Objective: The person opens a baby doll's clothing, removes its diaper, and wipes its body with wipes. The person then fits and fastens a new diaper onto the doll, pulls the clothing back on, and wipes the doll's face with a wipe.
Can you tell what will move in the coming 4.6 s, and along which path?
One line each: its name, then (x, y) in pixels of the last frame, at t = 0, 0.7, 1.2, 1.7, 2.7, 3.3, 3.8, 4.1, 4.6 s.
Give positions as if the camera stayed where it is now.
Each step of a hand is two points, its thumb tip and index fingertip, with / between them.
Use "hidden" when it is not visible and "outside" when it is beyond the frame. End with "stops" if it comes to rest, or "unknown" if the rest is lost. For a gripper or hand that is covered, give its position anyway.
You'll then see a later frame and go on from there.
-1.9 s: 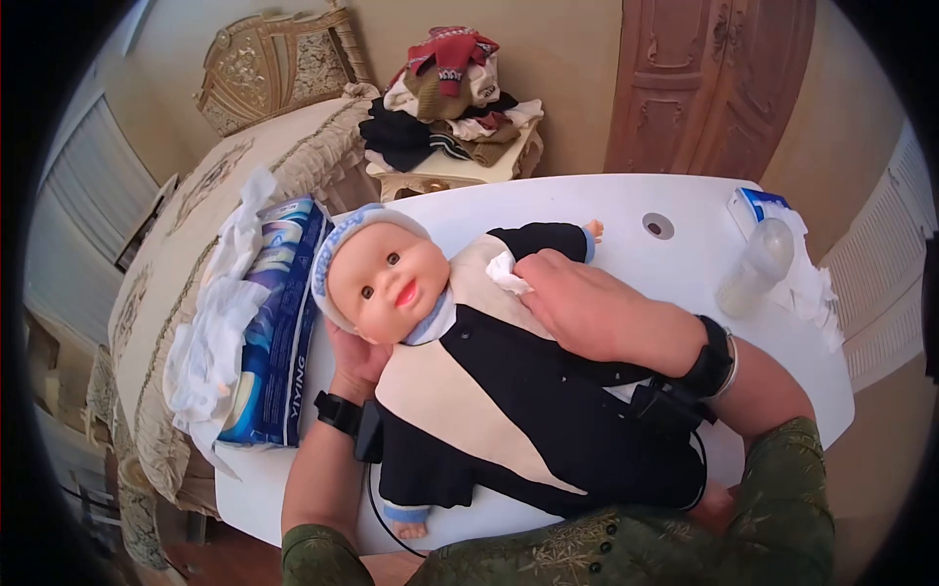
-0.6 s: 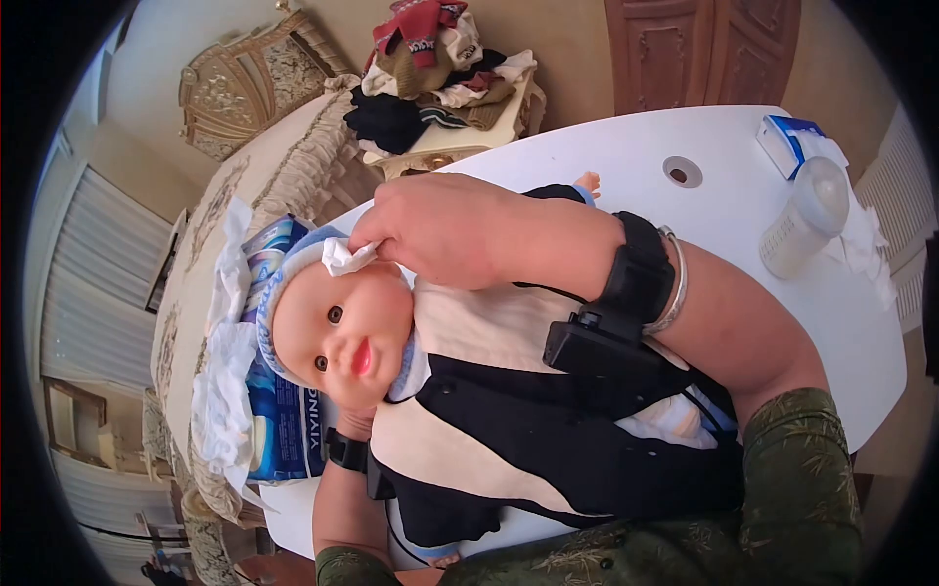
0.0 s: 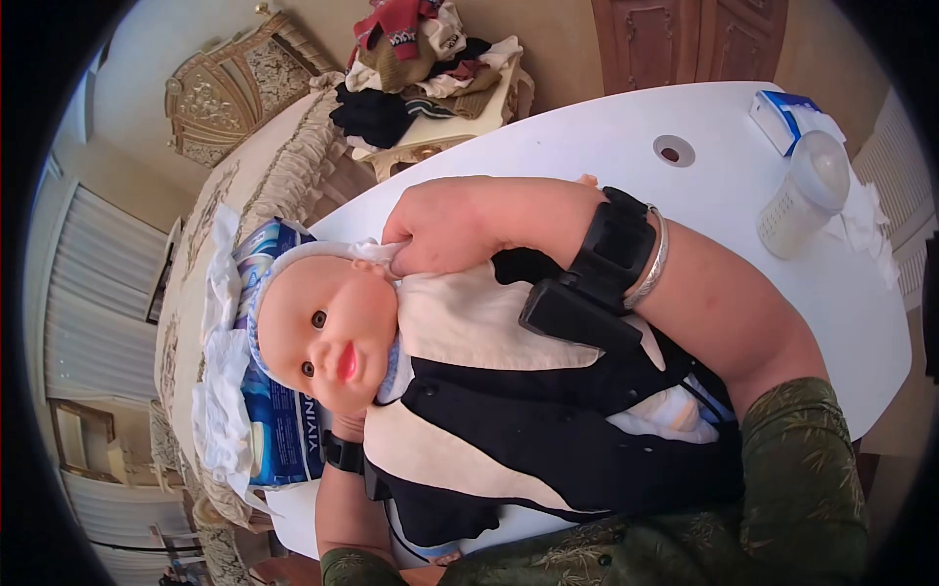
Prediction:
crumpled white wipe: (381, 255) (390, 268) (384, 258) (352, 228) (267, 217) (276, 279) (315, 256) (398, 288) (375, 273)
left hand: (323, 335)/(357, 299) (317, 347)/(359, 306) (310, 341)/(360, 298) (300, 331)/(357, 282) (258, 338)/(329, 267) unknown
right hand: (400, 276)/(406, 268) (422, 280)/(413, 279) (400, 268)/(409, 260) (392, 255)/(376, 245) (265, 224)/(283, 235) (323, 265)/(292, 258) (364, 257)/(349, 249) (445, 311)/(454, 308) (428, 295)/(417, 278)

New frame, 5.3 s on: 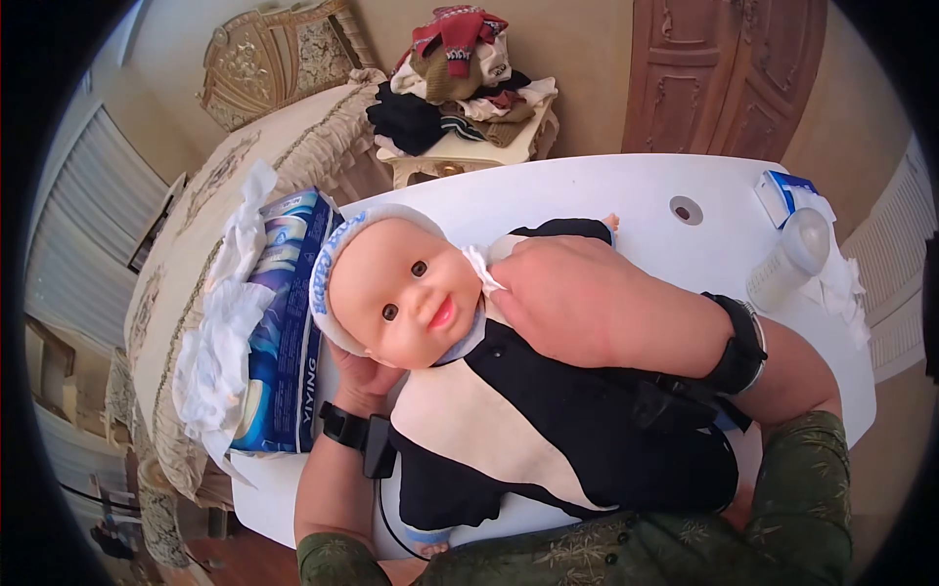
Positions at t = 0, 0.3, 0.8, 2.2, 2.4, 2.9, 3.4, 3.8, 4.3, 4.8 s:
baby doll in black and cream outfit: (499, 374) (504, 375) (527, 372) hidden hidden hidden (520, 392) (522, 393) (521, 401) (496, 416)
crumpled white wipe: (483, 270) (471, 326) (409, 419) (464, 242) (485, 219) (458, 205) (347, 323) (335, 271) (319, 335) (364, 374)
left hand: (325, 302)/(378, 260) (324, 301)/(384, 258) (323, 302)/(404, 261) unknown
right hand: (512, 298)/(519, 295) (526, 368)/(516, 356) (468, 428)/(438, 418) (512, 241)/(473, 249) (535, 226)/(497, 230) (495, 215)/(470, 205) (403, 347)/(356, 331) (389, 293)/(349, 279) (377, 376)/(339, 349) (427, 418)/(386, 393)

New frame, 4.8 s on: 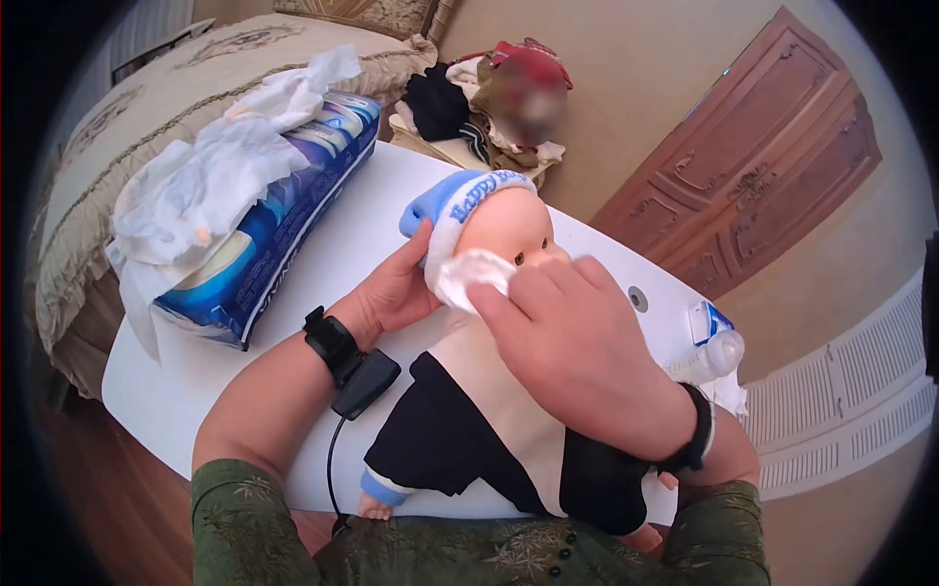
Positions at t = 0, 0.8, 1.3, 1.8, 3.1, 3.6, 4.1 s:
baby doll in black and cream outfit: (506, 374) hidden hidden hidden hidden hidden (528, 376)
crumpled white wipe: (472, 277) (493, 322) (508, 323) (570, 314) (563, 324) (594, 292) (595, 270)
right hand: (515, 338)/(491, 302) (524, 365)/(503, 333) (545, 365)/(522, 335) (594, 341)/(566, 325) (573, 373)/(544, 335) (611, 334)/(585, 305) (610, 313)/(583, 282)

